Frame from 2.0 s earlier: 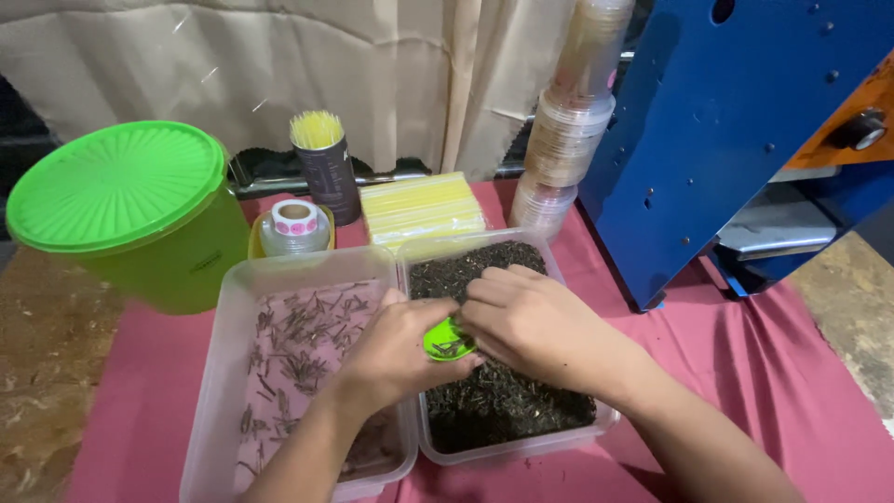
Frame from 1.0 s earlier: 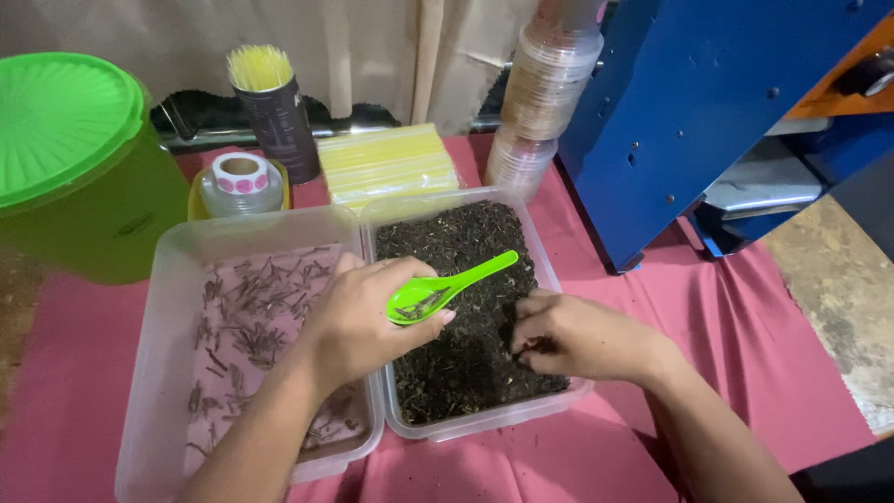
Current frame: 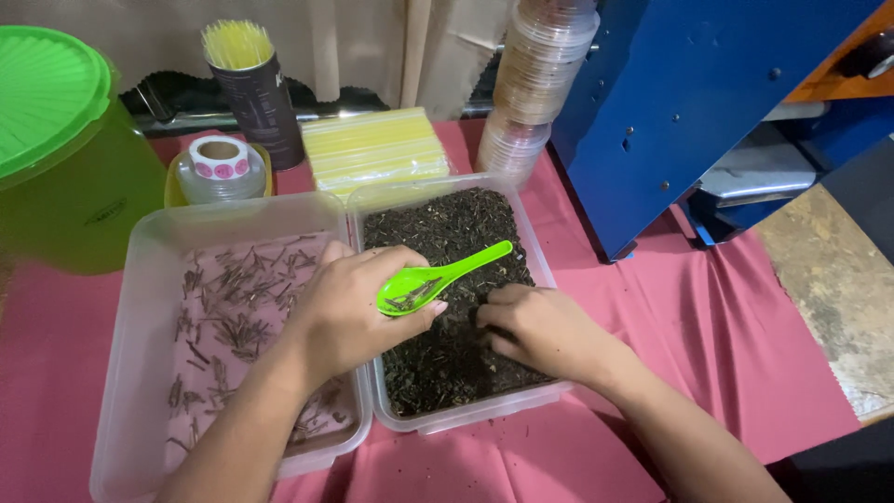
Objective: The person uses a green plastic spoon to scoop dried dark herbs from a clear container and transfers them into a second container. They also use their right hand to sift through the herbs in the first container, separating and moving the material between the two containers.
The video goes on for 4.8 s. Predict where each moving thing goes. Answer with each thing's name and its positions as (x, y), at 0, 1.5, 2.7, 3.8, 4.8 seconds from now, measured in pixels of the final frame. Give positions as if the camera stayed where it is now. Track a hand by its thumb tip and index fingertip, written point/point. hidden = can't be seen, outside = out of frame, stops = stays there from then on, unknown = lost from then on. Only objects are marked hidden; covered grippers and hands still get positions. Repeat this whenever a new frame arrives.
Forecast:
green plastic spoon: (437, 279) (435, 281) (411, 251) stops
left hand: (439, 308)/(426, 277) (436, 309)/(424, 278) (416, 276)/(396, 255) stops
right hand: (493, 342)/(490, 331) (483, 343)/(483, 313) (463, 337)/(443, 274) (478, 375)/(445, 296) (476, 354)/(442, 276)

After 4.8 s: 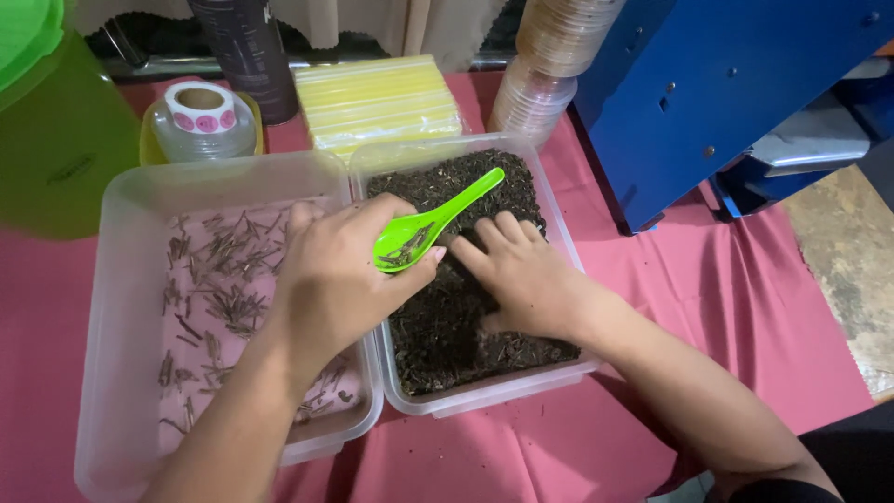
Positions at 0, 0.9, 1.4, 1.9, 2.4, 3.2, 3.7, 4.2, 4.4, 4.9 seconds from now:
green plastic spoon: (430, 225) (395, 206) (391, 208) (393, 208) (396, 211) (398, 211) (428, 234) (422, 275) (420, 276) (445, 248)
left hand: (437, 253)/(414, 226) (411, 227)/(379, 218) (400, 232)/(372, 218) (402, 235)/(376, 221) (398, 232)/(377, 218) (404, 235)/(382, 218) (431, 262)/(410, 237) (456, 305)/(435, 262) (455, 304)/(428, 266) (459, 282)/(434, 248)
right hand: (489, 330)/(455, 246) (471, 324)/(435, 326) (522, 366)/(505, 372) (474, 350)/(445, 351) (464, 338)/(431, 334) (447, 337)/(447, 333) (476, 299)/(469, 293) (445, 272)/(456, 277) (441, 270)/(450, 275) (490, 230)/(488, 234)

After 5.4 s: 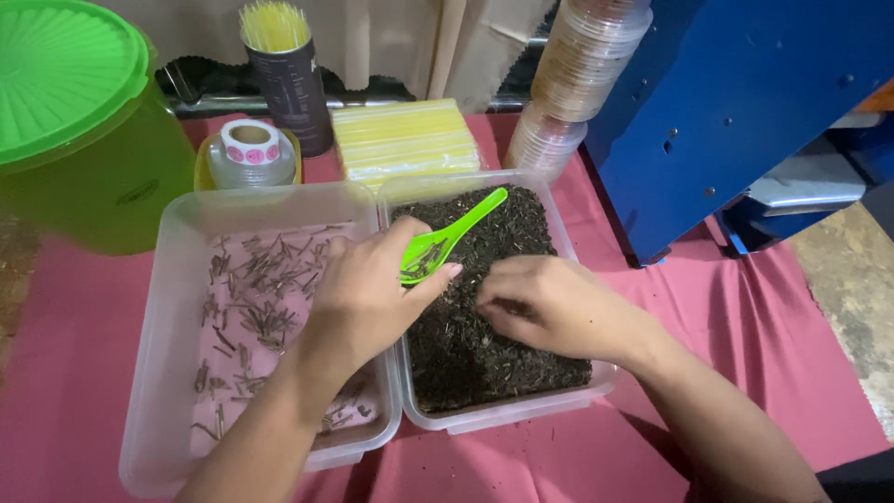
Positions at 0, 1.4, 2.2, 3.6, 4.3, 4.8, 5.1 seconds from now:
green plastic spoon: (446, 239) (435, 235) (435, 238) (441, 242) (440, 304) (457, 270) (443, 249)
left hand: (452, 268)/(429, 241) (444, 261)/(420, 239) (439, 266)/(422, 241) (441, 270)/(424, 243) (480, 328)/(457, 288) (473, 306)/(437, 279) (452, 275)/(421, 255)
right hand: (489, 314)/(481, 312) (464, 389)/(433, 382) (462, 375)/(462, 381) (431, 378)/(429, 363) (457, 290)/(461, 287) (495, 269)/(503, 260) (495, 351)/(479, 351)

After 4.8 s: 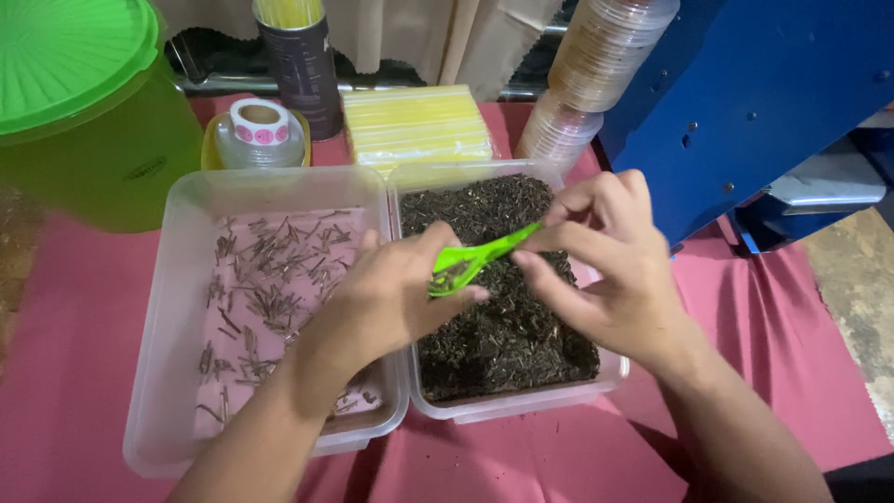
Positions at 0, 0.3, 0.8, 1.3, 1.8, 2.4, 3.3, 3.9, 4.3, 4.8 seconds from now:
green plastic spoon: (472, 258) (457, 237) (456, 238) (455, 238) (455, 238) (456, 239) (453, 240) (453, 239) (446, 227) (440, 212)
left hand: (489, 296)/(451, 268) (466, 265)/(434, 243) (462, 267)/(434, 241) (462, 264)/(434, 244) (464, 266)/(433, 244) (460, 268)/(431, 242) (460, 269)/(430, 246) (459, 266)/(430, 243) (455, 251)/(426, 239) (448, 238)/(421, 221)
right hand: (515, 258)/(523, 250) (510, 342)/(492, 341) (513, 336)/(462, 350) (491, 340)/(439, 326) (531, 287)/(489, 269) (514, 332)/(488, 334) (516, 323)/(457, 326) (492, 329)/(454, 322) (531, 283)/(482, 261) (572, 314)/(510, 322)

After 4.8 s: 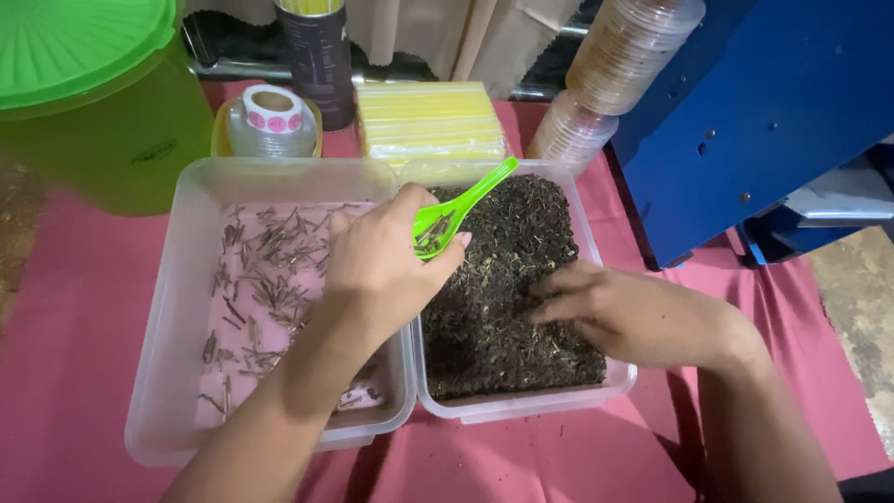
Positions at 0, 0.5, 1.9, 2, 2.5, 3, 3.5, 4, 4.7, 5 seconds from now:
green plastic spoon: (457, 210) (457, 214) (457, 215) (457, 215) (457, 216) (459, 218) (461, 218) (459, 217) (461, 227) (461, 230)
left hand: (464, 236)/(437, 218) (467, 240)/(439, 219) (467, 241)/(442, 217) (467, 241)/(441, 222) (471, 240)/(439, 217) (468, 250)/(443, 218) (471, 246)/(445, 220) (472, 246)/(443, 216) (467, 260)/(446, 225) (462, 263)/(444, 228)
right hand: (585, 318)/(521, 324) (556, 360)/(497, 342) (488, 330)/(473, 321) (482, 375)/(449, 329) (477, 375)/(439, 348) (512, 318)/(488, 317) (564, 216)/(553, 210) (548, 220)/(543, 207) (515, 257)/(517, 253) (515, 254)/(514, 242)

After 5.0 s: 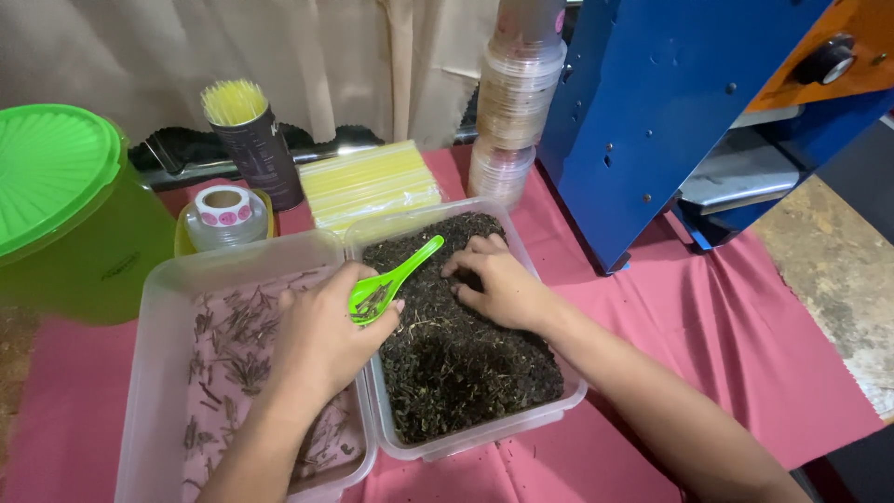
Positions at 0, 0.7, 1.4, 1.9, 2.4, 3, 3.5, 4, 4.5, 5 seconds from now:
green plastic spoon: (391, 281) (399, 287) (400, 289) (400, 289) (400, 291) (401, 289) (400, 288) (405, 296) (415, 304) (412, 304)
left hand: (396, 311)/(377, 282) (404, 315)/(384, 286) (404, 312)/(386, 293) (403, 313)/(387, 292) (407, 316)/(388, 293) (406, 316)/(385, 293) (407, 313)/(386, 295) (409, 324)/(390, 300) (414, 332)/(397, 308) (413, 333)/(397, 307)
right hand: (458, 290)/(455, 279) (456, 297)/(458, 289) (455, 298)/(453, 292) (453, 304)/(457, 297) (458, 304)/(460, 299) (458, 315)/(456, 311) (459, 321)/(461, 315) (474, 268)/(474, 268) (471, 279)/(466, 275) (465, 275)/(459, 276)

